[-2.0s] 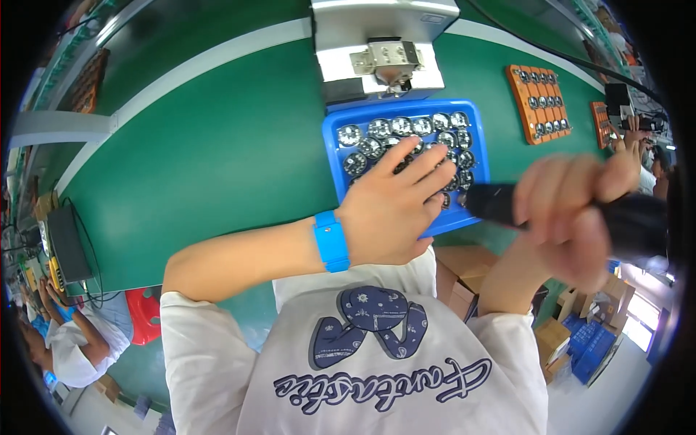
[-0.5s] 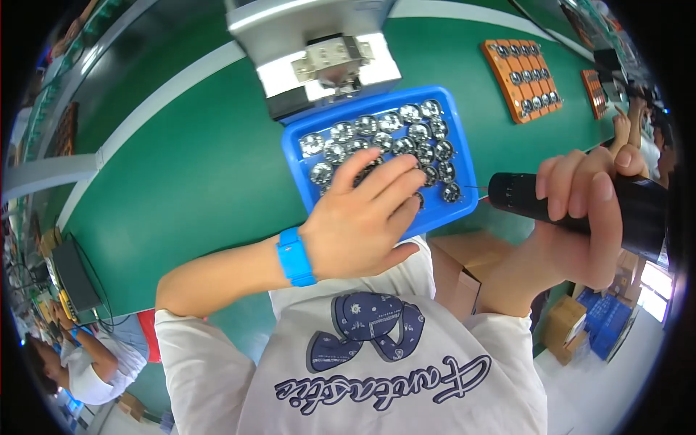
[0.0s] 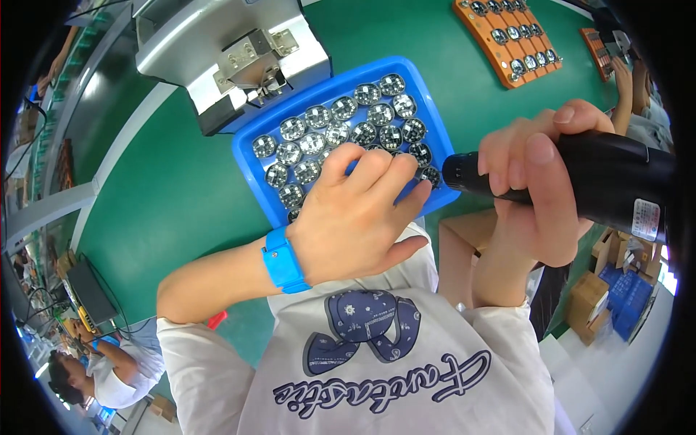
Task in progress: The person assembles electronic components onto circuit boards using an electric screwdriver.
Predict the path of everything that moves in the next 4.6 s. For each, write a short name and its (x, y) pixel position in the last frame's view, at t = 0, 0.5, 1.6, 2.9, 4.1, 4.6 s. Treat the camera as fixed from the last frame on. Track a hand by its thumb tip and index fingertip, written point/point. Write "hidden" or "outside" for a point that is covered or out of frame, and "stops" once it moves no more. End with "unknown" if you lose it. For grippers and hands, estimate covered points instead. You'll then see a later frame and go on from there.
black electric screwdriver: (565, 179) (550, 170) outside (564, 219) (538, 237) (587, 221)
left hand: (408, 245)/(419, 193) (407, 240)/(421, 196) (428, 231)/(425, 190) (400, 219)/(426, 184) (395, 220)/(420, 186) (401, 236)/(419, 200)
right hand: (540, 134)/(556, 96) (509, 126)/(533, 91) unknown

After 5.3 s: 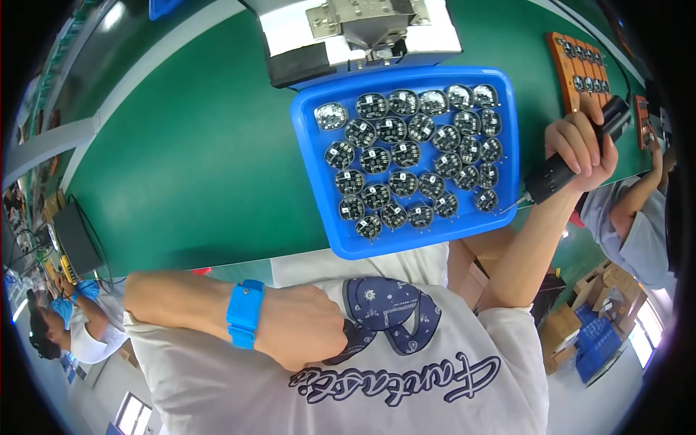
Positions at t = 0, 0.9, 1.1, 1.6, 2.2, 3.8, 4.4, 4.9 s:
black electric screwdriver: (576, 152) (575, 149) (573, 150) (575, 150) (575, 153) (570, 145) (564, 143) (564, 144)
left hand: (305, 355)/(306, 339) (301, 357)/(297, 345) (302, 362)/(300, 348) (298, 367)/(297, 351) (308, 358)/(307, 350) (303, 344)/(308, 332) (307, 148)/(301, 164) (310, 149)/(302, 166)
right hand: (607, 141)/(597, 118) (606, 131)/(592, 110) (606, 132)/(592, 111) (608, 130)/(593, 108) (608, 131)/(593, 109) (608, 124)/(594, 101) (595, 126)/(585, 105) (595, 123)/(583, 103)

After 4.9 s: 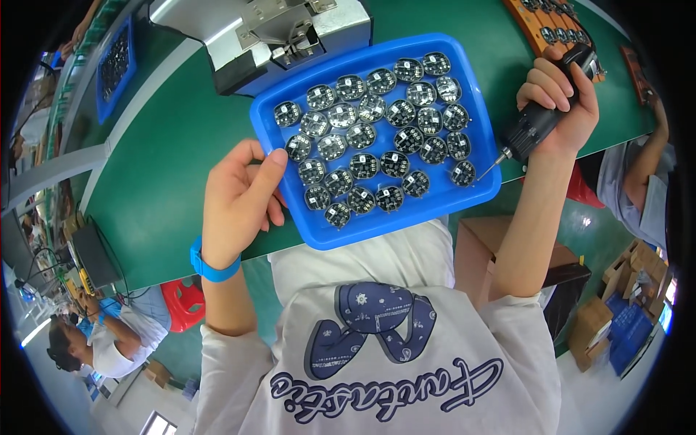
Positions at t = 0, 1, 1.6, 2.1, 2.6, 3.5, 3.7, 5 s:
black electric screwdriver: (549, 103) (553, 105) (558, 107) (552, 105) (552, 105) (555, 103) (554, 97) (601, 216)
blue tray of round components: (375, 139) (380, 142) (383, 143) (377, 144) (371, 148) (228, 195) (207, 144) (141, 50)
orange fixture with twelve circuit boards: (551, 24) (551, 24) (551, 24) (551, 24) (551, 24) (551, 24) (551, 24) (560, 39)
left hand: (281, 151)/(279, 168) (287, 157)/(287, 168) (294, 161)/(291, 169) (289, 166)/(287, 169) (281, 163)/(281, 171) (151, 245)/(159, 255) (144, 215)/(156, 218) (512, 31)/outside
right hand: (575, 71)/(557, 52) (577, 75)/(563, 58) (580, 77)/(564, 60) (578, 76)/(560, 59) (579, 76)/(561, 58) (575, 76)/(562, 61) (574, 73)/(562, 61) (595, 231)/(597, 187)

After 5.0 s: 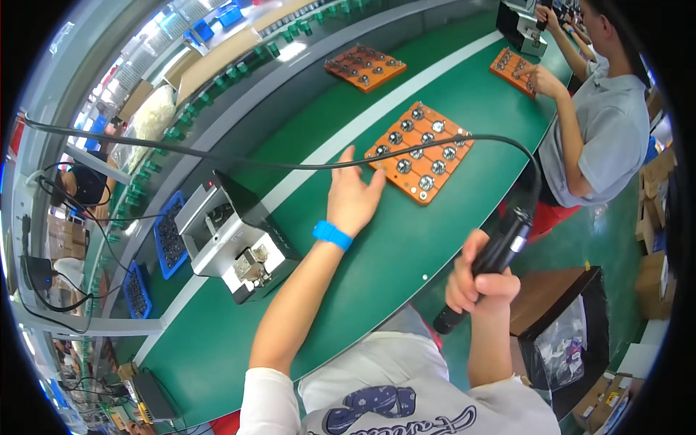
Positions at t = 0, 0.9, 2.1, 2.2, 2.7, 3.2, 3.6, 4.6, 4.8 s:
black electric screwdriver: (484, 270) (480, 126) (441, 250) (433, 243) (397, 167) (212, 255) (200, 250) (256, 280) (251, 279)
orange fixture with twelve circuit boards: (420, 152) (424, 154) (344, 294) (336, 297) (342, 298) (349, 297) stops
left hand: (386, 180)/(364, 165) (412, 199)/(379, 174) (332, 365)/(300, 313) (318, 365)/(291, 318) (307, 316)/(290, 287) (315, 304)/(303, 285) stops
right hand: (482, 284)/(468, 255) (465, 131)/(463, 126) (428, 266)/(411, 230) (418, 258)/(406, 227) (453, 72)/(332, 73) (169, 243)/(154, 211) (187, 241)/(155, 232) (263, 304)/(226, 252) (259, 308)/(224, 260)

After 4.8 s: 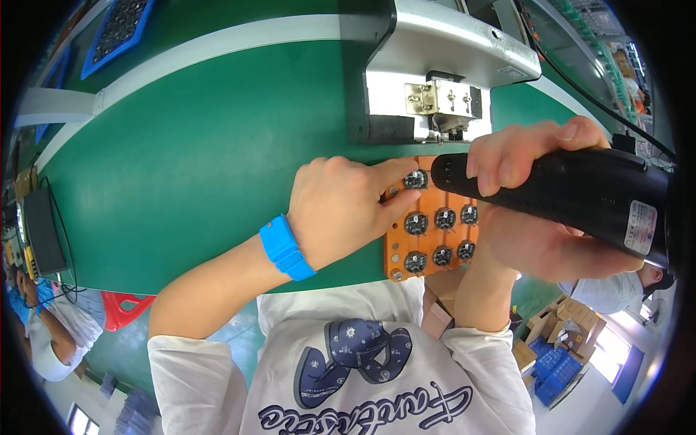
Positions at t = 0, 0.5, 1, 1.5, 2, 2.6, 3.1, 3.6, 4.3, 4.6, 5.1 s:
black electric screwdriver: (557, 190) (586, 179) (562, 218) (542, 212) (541, 220) (582, 170) (549, 262) (538, 264) (587, 142) (559, 272) (529, 272)
left hand: (410, 198)/(408, 172) (408, 197)/(404, 175) (407, 197)/(407, 171) (404, 198)/(408, 170) (409, 195)/(405, 174) (404, 211)/(405, 182) (406, 239)/(409, 216) (405, 241)/(411, 215) (411, 241)/(411, 218) (406, 239)/(412, 213) (395, 240)/(410, 212)
right hand: (627, 306)/(572, 129) (634, 339)/(620, 153) (650, 326)/(617, 117) (636, 298)/(570, 114) (623, 349)/(592, 151) (662, 292)/(628, 116) (609, 351)/(596, 184) (580, 372)/(570, 221) unknown

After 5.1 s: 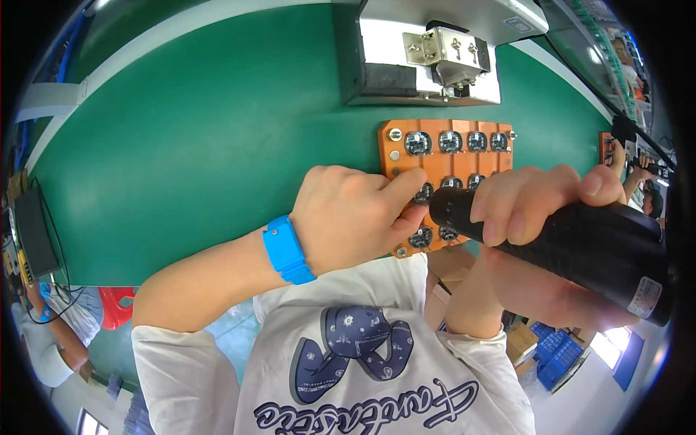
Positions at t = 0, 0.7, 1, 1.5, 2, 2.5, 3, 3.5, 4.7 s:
black electric screwdriver: (555, 239) (580, 239) (589, 80) (565, 297) (544, 294) (544, 296) (596, 90) (555, 317) (531, 314)
left hand: (397, 214)/(412, 182) (405, 213)/(413, 184) (409, 214)/(414, 185) (405, 256)/(411, 226) (405, 251)/(409, 229) (403, 251)/(408, 231) (414, 255)/(402, 235) (402, 251)/(403, 231) (395, 253)/(402, 234)
right hand: (627, 343)/(600, 156) (631, 365)/(634, 211) unknown

